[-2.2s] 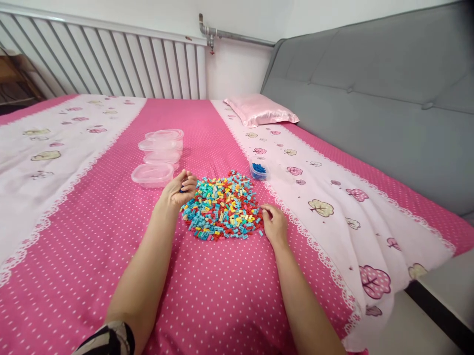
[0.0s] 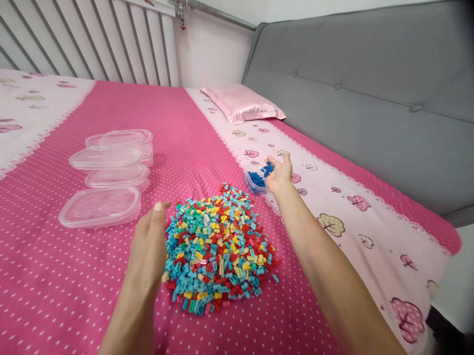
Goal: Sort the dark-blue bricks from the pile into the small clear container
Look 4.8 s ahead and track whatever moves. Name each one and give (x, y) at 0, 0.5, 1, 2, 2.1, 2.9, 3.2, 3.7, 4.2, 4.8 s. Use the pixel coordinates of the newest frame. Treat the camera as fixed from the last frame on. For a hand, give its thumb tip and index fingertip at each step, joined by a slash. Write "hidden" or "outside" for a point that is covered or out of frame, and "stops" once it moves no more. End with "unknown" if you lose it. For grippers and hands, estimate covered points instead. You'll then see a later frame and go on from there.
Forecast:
left hand: (154, 207)/(171, 203) (190, 216)/(180, 224) (206, 215)/(211, 211) (200, 242)/(194, 223) (192, 263)/(182, 232) (212, 276)/(206, 229) (220, 248)/(215, 228) (222, 238)/(206, 200) (173, 212)/(171, 207) (149, 225)/(143, 225)
right hand: (290, 152)/(268, 156) (240, 194)/(239, 191) (236, 196)/(229, 196) (257, 216)/(237, 212) (259, 236)/(246, 211) (234, 278)/(248, 221) (226, 258)/(234, 214) (233, 228)/(218, 196) (266, 207)/(259, 196) (236, 239)/(229, 235)

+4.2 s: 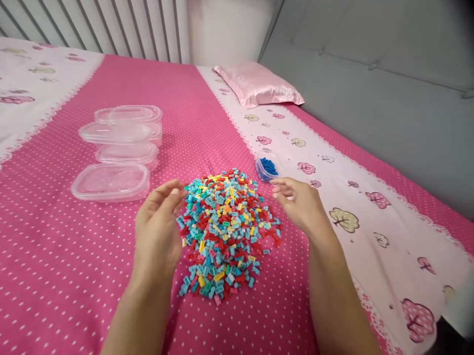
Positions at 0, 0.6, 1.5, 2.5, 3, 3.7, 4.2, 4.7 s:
left hand: (180, 190)/(178, 185) (155, 202)/(149, 201) (196, 212)/(196, 196) (195, 213)/(200, 205) (194, 206)/(195, 199) (243, 216)/(252, 206) (179, 206)/(186, 195) (184, 209)/(191, 196)
right hand: (277, 194)/(269, 182) (242, 224)/(236, 219) (248, 209)/(247, 196) (247, 209)/(246, 199) (245, 209)/(245, 199) (236, 196)/(232, 205) (241, 194)/(237, 200) (241, 195)/(237, 200)

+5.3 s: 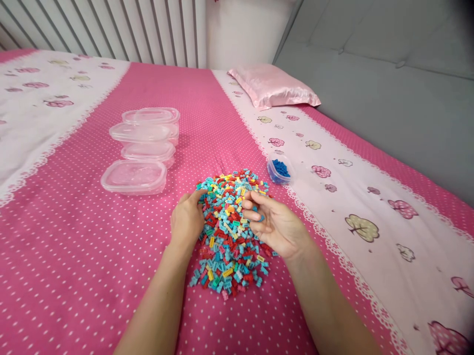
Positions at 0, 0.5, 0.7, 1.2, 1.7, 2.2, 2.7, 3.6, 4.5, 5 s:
handful of bright-blue bricks: (258, 213) (259, 213) (259, 213) (258, 213) (259, 211) (250, 221) (254, 211) (268, 206) (265, 206) (261, 208)
left hand: (199, 204)/(205, 192) (199, 205)/(201, 198) (200, 203)/(202, 198) (202, 202)/(204, 199) (201, 194)/(199, 190) (235, 205)/(238, 199) (203, 192)/(203, 186) (199, 200)/(200, 192) (199, 201)/(200, 194) (201, 190)/(199, 186)
right hand: (252, 194)/(248, 196) (252, 195)/(249, 197) (252, 194)/(249, 196) (252, 194)/(248, 197) (252, 193)/(248, 197) (244, 194)/(236, 205) (251, 192)/(246, 200) (266, 186)/(261, 192) (262, 187)/(256, 193) (259, 189)/(252, 195)

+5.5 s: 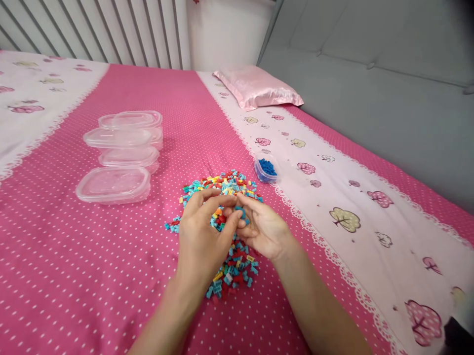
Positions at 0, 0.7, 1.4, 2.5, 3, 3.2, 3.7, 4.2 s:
handful of bright-blue bricks: (242, 215) (291, 163) (268, 163) hidden hidden hidden hidden hidden
left hand: (237, 210)/(238, 199) (314, 306)/(316, 290) (247, 221)/(233, 194) stops
right hand: (237, 194)/(229, 202) (305, 149)/(295, 150) (264, 178)/(254, 174) (259, 187)/(260, 185) (269, 190)/(263, 189) (270, 195)/(265, 192) (260, 204)/(257, 196) (263, 203)/(257, 197)

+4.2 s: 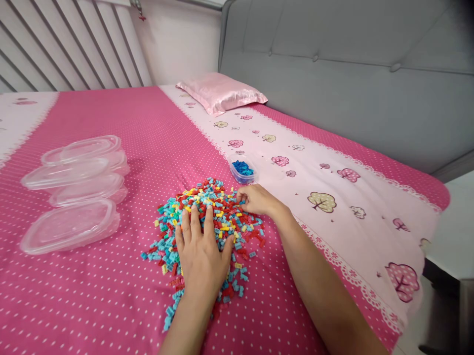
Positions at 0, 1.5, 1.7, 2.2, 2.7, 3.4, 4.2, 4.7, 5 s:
left hand: (229, 232)/(210, 208) (228, 233)/(210, 209) (229, 231)/(213, 206) (236, 241)/(231, 217) (229, 236)/(213, 212) unknown
right hand: (244, 207)/(237, 203) (257, 169)/(255, 166) (246, 174)/(242, 173) (227, 208)/(220, 202) (243, 201)/(237, 195) (247, 191)/(244, 186) (238, 180)/(238, 180) (222, 197)/(211, 194) (239, 198)/(226, 194)

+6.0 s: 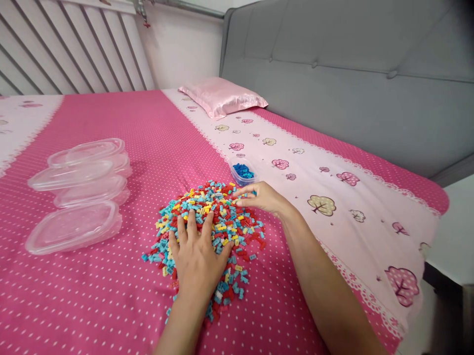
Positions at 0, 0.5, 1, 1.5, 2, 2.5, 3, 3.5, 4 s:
right hand: (236, 203)/(232, 197) (239, 214)/(231, 208) (252, 200)/(245, 194) (254, 196)/(251, 191) (220, 224)/(213, 208) (234, 209)/(230, 206) (236, 224)/(226, 225) (236, 223)/(227, 224) (233, 196)/(233, 193)

